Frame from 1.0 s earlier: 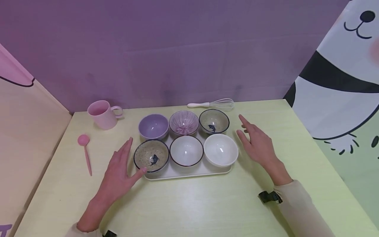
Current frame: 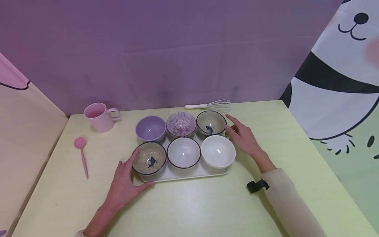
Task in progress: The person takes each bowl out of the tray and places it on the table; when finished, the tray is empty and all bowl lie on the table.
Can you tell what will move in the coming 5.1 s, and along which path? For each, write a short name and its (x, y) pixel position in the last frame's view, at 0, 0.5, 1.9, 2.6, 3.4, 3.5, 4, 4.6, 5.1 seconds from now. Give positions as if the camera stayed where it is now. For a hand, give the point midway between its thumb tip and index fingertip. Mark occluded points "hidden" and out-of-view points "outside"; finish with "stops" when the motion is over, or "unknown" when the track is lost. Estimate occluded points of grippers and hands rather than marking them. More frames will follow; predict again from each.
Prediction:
beige bowl with blue fish pattern: (211, 124) (211, 124) (213, 123) (227, 120) (249, 123) (252, 122) (270, 123) (286, 122) (291, 120)
right hand: (232, 121) (228, 119) (230, 119) (245, 118) (268, 121) (271, 122) (287, 124) (302, 124) (308, 122)

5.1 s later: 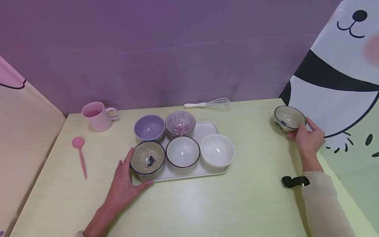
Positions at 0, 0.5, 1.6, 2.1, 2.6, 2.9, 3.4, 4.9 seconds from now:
right hand: (306, 121) (308, 120) (305, 122) (292, 125) (277, 131) (267, 137) (252, 143) (235, 146)

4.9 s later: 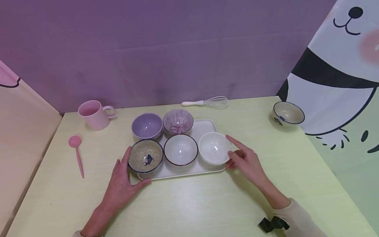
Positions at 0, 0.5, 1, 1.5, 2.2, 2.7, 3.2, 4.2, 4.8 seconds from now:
plain white bowl: (216, 149) (215, 149) (216, 149) (224, 144) (242, 136) (251, 132) (256, 130) (260, 121) (261, 118)
right hand: (233, 144) (234, 144) (235, 144) (244, 140) (262, 135) (272, 132) (275, 130) (279, 123) (279, 119)

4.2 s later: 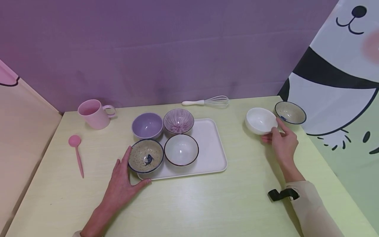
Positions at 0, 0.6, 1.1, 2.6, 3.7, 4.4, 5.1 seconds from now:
right hand: (280, 123) (280, 120) (280, 118) (275, 120) (243, 129) (225, 138) (207, 144)

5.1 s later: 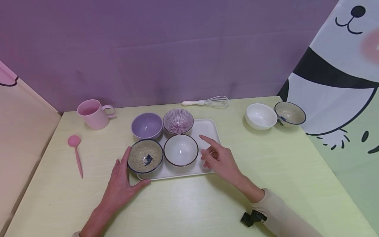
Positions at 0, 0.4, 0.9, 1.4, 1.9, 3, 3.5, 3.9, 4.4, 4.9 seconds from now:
white bowl with dark rim: (181, 151) (181, 151) (181, 151) (181, 151) (181, 151) (193, 149) (205, 145) (215, 140) (225, 135) (230, 132)
right hand: (207, 144) (201, 146) (199, 146) (200, 145) (201, 145) (213, 144) (225, 141) (234, 137) (244, 133) (248, 130)

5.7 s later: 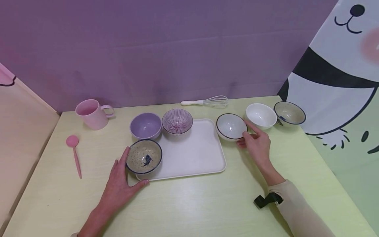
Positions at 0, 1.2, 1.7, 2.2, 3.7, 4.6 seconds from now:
white bowl with dark rim: (232, 127) (229, 122) stops
right hand: (250, 126) (247, 119) (248, 118) (249, 118) (220, 135) (190, 156)

